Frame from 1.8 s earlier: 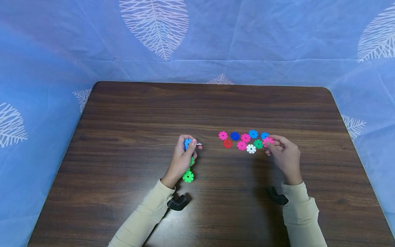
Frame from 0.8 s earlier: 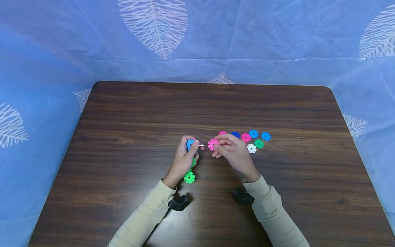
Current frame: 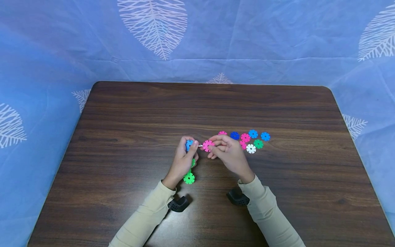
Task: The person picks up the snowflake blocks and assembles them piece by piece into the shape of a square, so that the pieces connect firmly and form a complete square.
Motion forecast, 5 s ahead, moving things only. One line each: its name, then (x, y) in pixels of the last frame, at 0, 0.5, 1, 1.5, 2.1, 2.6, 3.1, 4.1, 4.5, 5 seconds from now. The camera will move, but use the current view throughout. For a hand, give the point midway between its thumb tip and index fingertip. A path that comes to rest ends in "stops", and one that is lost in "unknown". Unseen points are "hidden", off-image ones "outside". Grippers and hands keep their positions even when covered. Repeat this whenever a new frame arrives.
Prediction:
green snowflake block: (259, 144) (259, 144) (259, 144) (259, 144) (258, 144) (259, 143) (262, 143) (234, 144) (220, 145) (216, 147)
right hand: (214, 144) (213, 145) (213, 144) (226, 142) (264, 146) (265, 144) (268, 144) (240, 146) (225, 146) (220, 149)

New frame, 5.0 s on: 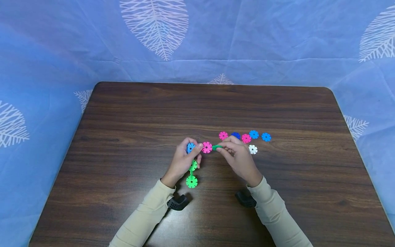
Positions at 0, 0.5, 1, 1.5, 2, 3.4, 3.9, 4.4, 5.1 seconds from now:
white snowflake block: (252, 149) (252, 149) (252, 149) (252, 149) (252, 149) (256, 148) (244, 145) (226, 147) (221, 147)
right hand: (221, 150) (220, 151) (218, 152) (219, 151) (243, 147) (262, 149) (250, 144) (232, 145) (227, 145)

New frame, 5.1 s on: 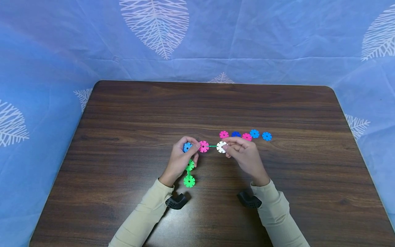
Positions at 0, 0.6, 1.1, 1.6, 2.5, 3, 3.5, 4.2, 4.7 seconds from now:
snowflake block assembly: (191, 164) (190, 164) (191, 165) (195, 163) (197, 158) (196, 157) (198, 165) (194, 166) (194, 168)
pink snowflake block: (204, 146) (204, 147) (203, 148) (207, 146) (205, 140) (199, 140) (194, 152) (191, 153) (191, 154)
green snowflake block: (212, 146) (212, 147) (211, 148) (214, 145) (212, 137) (204, 135) (191, 143) hidden hidden
white snowflake block: (222, 147) (219, 148) (218, 148) (221, 144) (220, 134) (209, 129) (191, 136) (189, 137) (188, 139)
left hand: (204, 145) (204, 145) (204, 146) (207, 145) (204, 141) (201, 142) (201, 142) (196, 142) (195, 142)
right hand: (228, 144) (226, 144) (224, 145) (227, 140) (209, 175) (219, 168) (225, 166) (240, 154) (275, 135)

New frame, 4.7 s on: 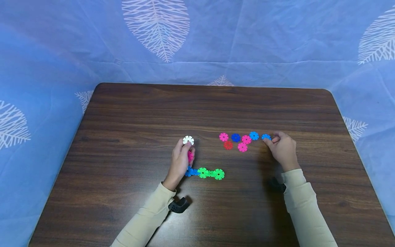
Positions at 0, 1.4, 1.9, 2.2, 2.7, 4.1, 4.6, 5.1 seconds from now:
light blue snowflake block: (266, 138) (244, 138) (216, 141) (207, 143) (204, 143) stops
left hand: (195, 144) (195, 142) (195, 143) (197, 143) (201, 145) (201, 146) (204, 144) (202, 140)
right hand: (274, 137) (249, 138) (223, 144) (212, 146) (210, 147) (206, 149) (208, 149) (251, 133)

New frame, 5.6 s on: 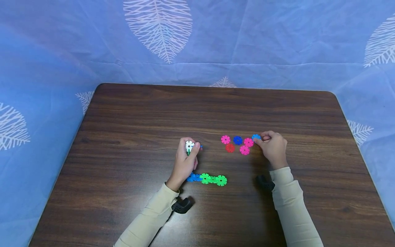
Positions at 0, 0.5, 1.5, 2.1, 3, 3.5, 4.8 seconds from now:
light blue snowflake block: (256, 138) (259, 138) (240, 143) (220, 147) (211, 150) (211, 151) (208, 150)
right hand: (263, 137) (266, 139) (247, 143) (225, 147) (218, 150) (217, 151) (240, 143)

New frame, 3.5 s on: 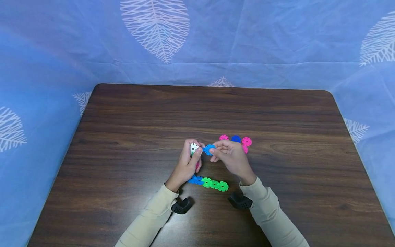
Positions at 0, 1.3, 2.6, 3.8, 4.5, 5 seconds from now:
pink snowflake block: (247, 141) hidden (252, 138) (226, 144) (217, 147) (217, 148)
right hand: (215, 150) (239, 142) (257, 139) (231, 145) (223, 150) (221, 150)

